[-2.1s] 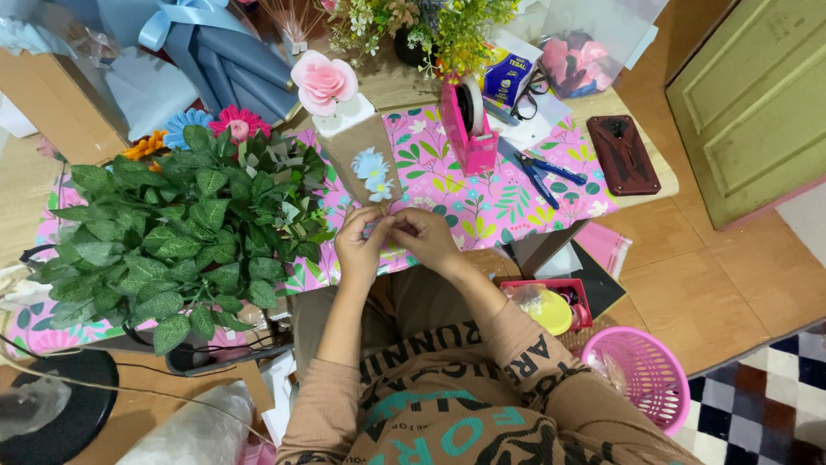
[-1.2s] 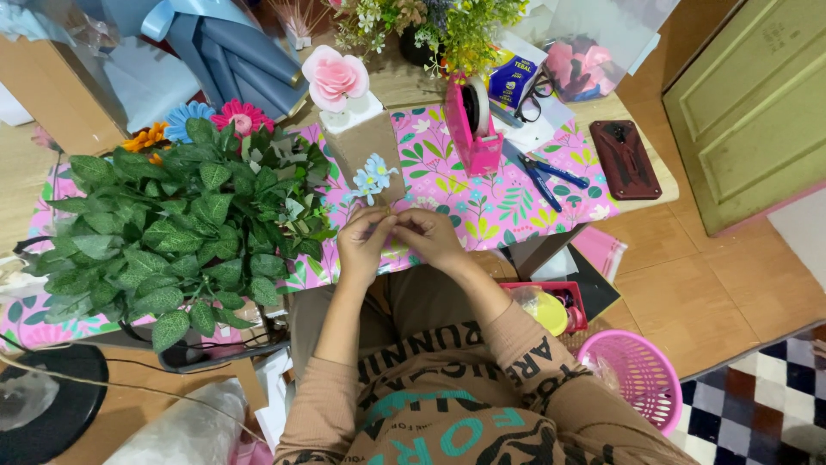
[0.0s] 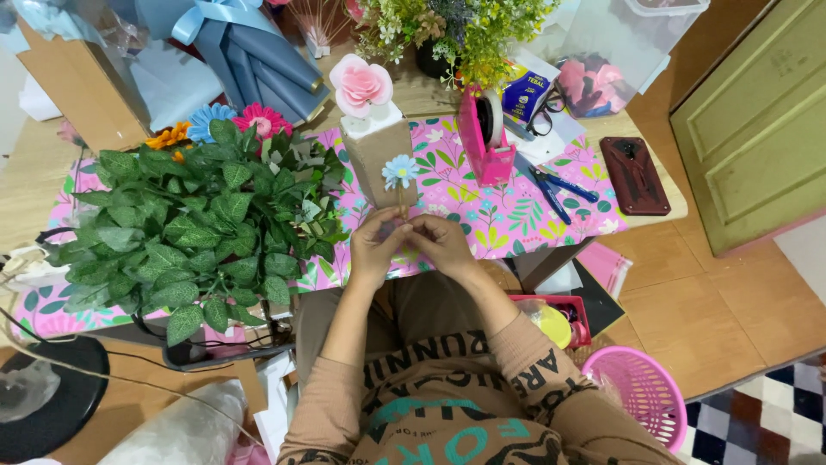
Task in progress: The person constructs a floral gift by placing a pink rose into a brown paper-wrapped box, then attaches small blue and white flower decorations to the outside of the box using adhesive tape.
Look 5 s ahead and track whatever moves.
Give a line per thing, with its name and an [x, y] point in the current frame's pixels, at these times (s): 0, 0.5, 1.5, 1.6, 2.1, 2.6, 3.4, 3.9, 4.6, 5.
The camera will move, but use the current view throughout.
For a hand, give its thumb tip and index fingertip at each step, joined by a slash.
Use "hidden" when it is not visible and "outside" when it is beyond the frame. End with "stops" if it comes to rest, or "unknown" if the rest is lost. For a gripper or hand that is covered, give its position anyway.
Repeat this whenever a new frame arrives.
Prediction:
light blue flower sprig: [400, 174] [395, 181] [392, 187] [388, 181] [393, 185] [393, 180] [391, 179] [397, 179] [448, 148] outside
left hand: [409, 225]/[405, 217] [406, 223]/[405, 217] [402, 223]/[401, 217] [400, 222]/[400, 217] [403, 223]/[402, 219] [404, 222]/[402, 218] [403, 220]/[402, 215] [407, 222]/[404, 219] [406, 221]/[385, 192] [377, 139]/[345, 105]
right hand: [402, 234]/[400, 231] [401, 237]/[401, 234] [401, 237]/[399, 231] [401, 237]/[399, 232] [401, 237]/[400, 232] [401, 237]/[399, 231] [401, 237]/[399, 228] [400, 232]/[400, 226] [424, 204]/[427, 198] [402, 64]/[402, 59]

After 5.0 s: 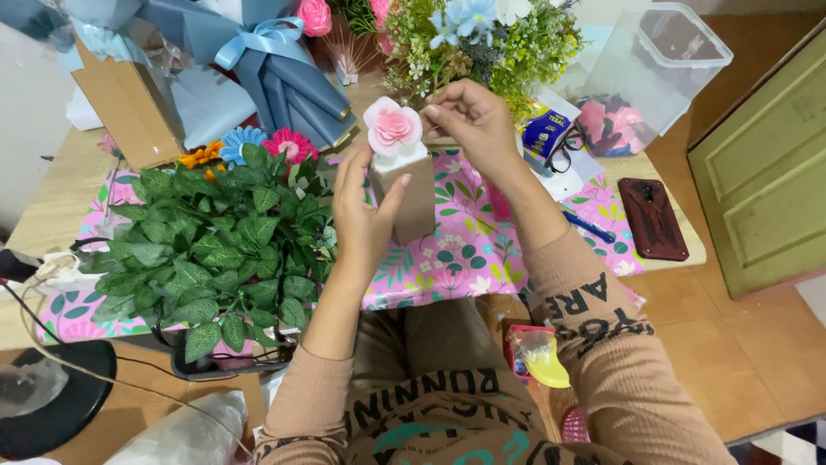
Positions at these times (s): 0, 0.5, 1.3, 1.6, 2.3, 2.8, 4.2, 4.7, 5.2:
light blue flower sprig: [462, 23] [412, 20] [406, 62] [406, 73] [411, 83] [412, 80] [397, 85] stops
left hand: [402, 179]/[374, 145] [393, 159]/[389, 148] [397, 158]/[390, 147] [398, 156]/[392, 145] [395, 153]/[390, 146] [394, 151]/[389, 139] [412, 174]/[366, 129] [425, 214]/[355, 181] [413, 217]/[370, 186]
right hand: [432, 111]/[432, 106] [404, 112]/[404, 106] [398, 128]/[403, 129] [394, 131]/[394, 129] [394, 130]/[401, 133] [393, 123]/[398, 124] [416, 140]/[419, 103] [484, 134]/[478, 122] [501, 107]/[496, 97]

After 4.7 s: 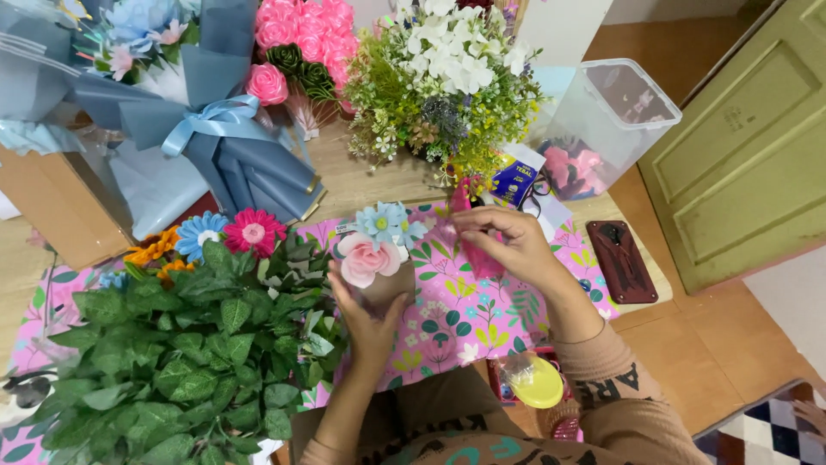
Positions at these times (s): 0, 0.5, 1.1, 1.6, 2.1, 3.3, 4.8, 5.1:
left hand: [406, 296]/[330, 274] [393, 296]/[345, 267] [383, 295]/[340, 271] stops
right hand: [462, 233]/[456, 222] [476, 199]/[470, 190] [477, 193]/[474, 189] [449, 136]/[450, 116] [469, 111]/[470, 110] [443, 121]/[444, 117] [461, 114]/[463, 119] [460, 100]/[460, 114]

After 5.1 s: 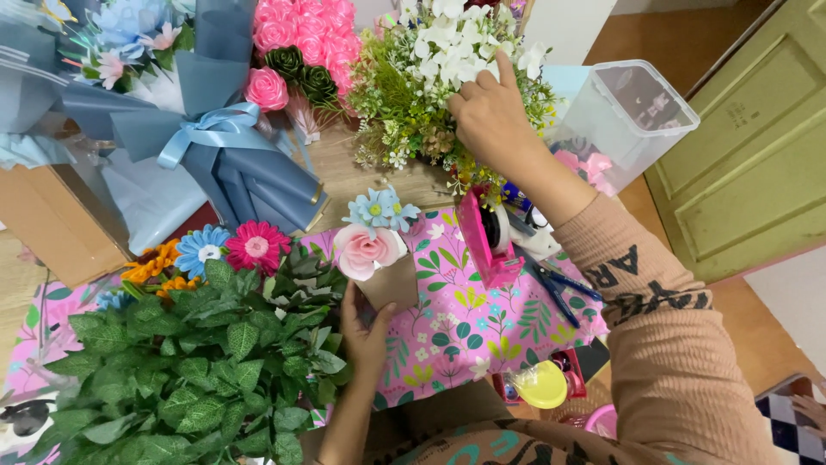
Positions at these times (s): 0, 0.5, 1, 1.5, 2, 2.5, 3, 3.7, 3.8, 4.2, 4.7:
dark grey-green sprig: hidden [424, 248] [425, 285] stops
olive-brown leafy sprig: [438, 141] [438, 141] [438, 141] [440, 137] [454, 133] [486, 161] [454, 305] [458, 327] [464, 325] [451, 304] [502, 213]
left hand: [391, 307]/[352, 279] [398, 305]/[355, 280] [397, 307]/[354, 281] [397, 306]/[354, 280] [395, 306]/[353, 280] [405, 311]/[342, 282] [440, 358]/[436, 337] [432, 360]/[441, 356] [435, 360]/[443, 358] [445, 357]/[451, 354] [371, 290]/[333, 272]
right hand: [474, 107]/[473, 121] [431, 255]/[425, 241] [450, 180]/[440, 157] [445, 143]/[442, 128] [469, 119]/[471, 109] [501, 151]/[503, 137] [472, 304]/[468, 282] [432, 372]/[430, 367] [434, 370]/[432, 366] [440, 344]/[439, 342] [434, 243]/[430, 240]

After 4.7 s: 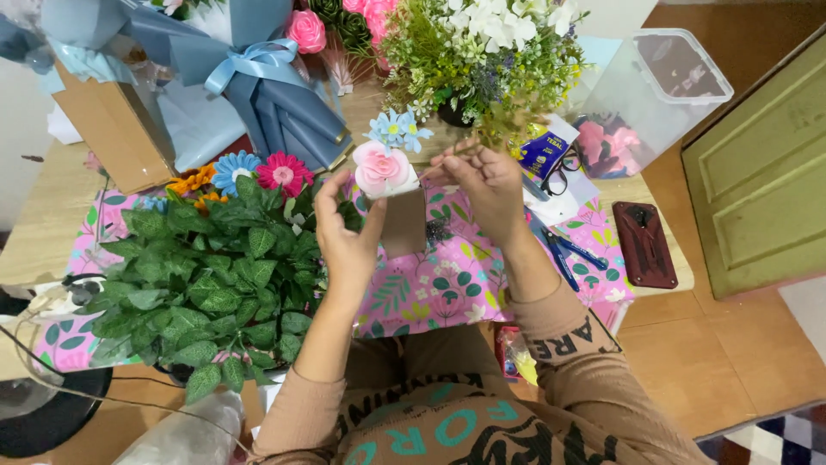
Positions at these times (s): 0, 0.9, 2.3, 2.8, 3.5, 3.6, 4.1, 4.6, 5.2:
olive-brown leafy sprig: [503, 129] [435, 140] [420, 138] [422, 147] [421, 147] [423, 146] [428, 152] stops
left hand: [380, 202]/[348, 180] [382, 177]/[378, 187] [379, 175]/[379, 182] [381, 177]/[379, 185] [385, 178]/[381, 177] [388, 181]/[380, 174] [398, 205]/[346, 169] [419, 235]/[358, 215] [409, 240]/[367, 212]
right hand: [441, 161]/[438, 160] [403, 166]/[408, 165] [380, 167]/[405, 179] [393, 169]/[410, 181] [398, 175]/[408, 178] [398, 178]/[408, 176] [421, 201]/[431, 174] [431, 223]/[439, 192] [468, 206]/[466, 185]

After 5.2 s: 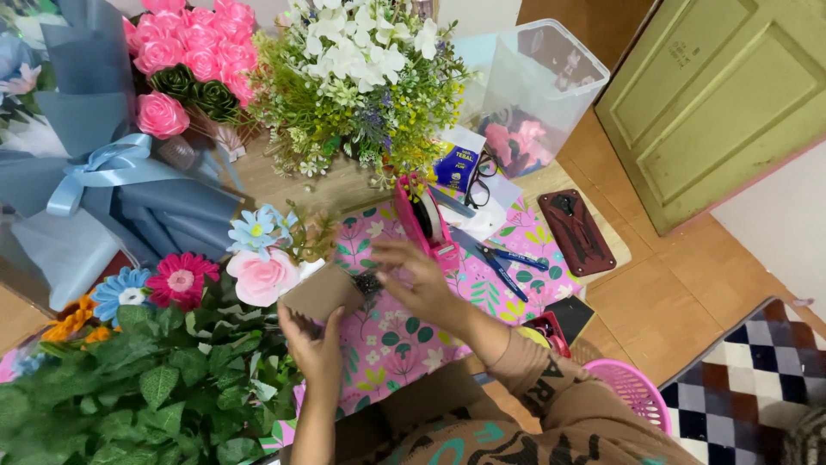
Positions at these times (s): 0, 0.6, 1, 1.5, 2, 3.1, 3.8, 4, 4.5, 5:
pot of white flowers and mixed greenery: [359, 85] [359, 85] [359, 85] [359, 85] [359, 85] [358, 82] [348, 93] stops
purple lavender sprig: hidden hidden hidden hidden hidden hidden [415, 92] [415, 92] [413, 92] [450, 37]
right hand: [380, 272]/[370, 252] [401, 216]/[396, 209] [364, 276]/[358, 262] [383, 144]/[377, 135] [385, 125]/[392, 110] [429, 145]/[425, 146] [364, 184]/[374, 187] [374, 162]/[389, 179] [410, 98]/[410, 92] [467, 39]/[471, 42]

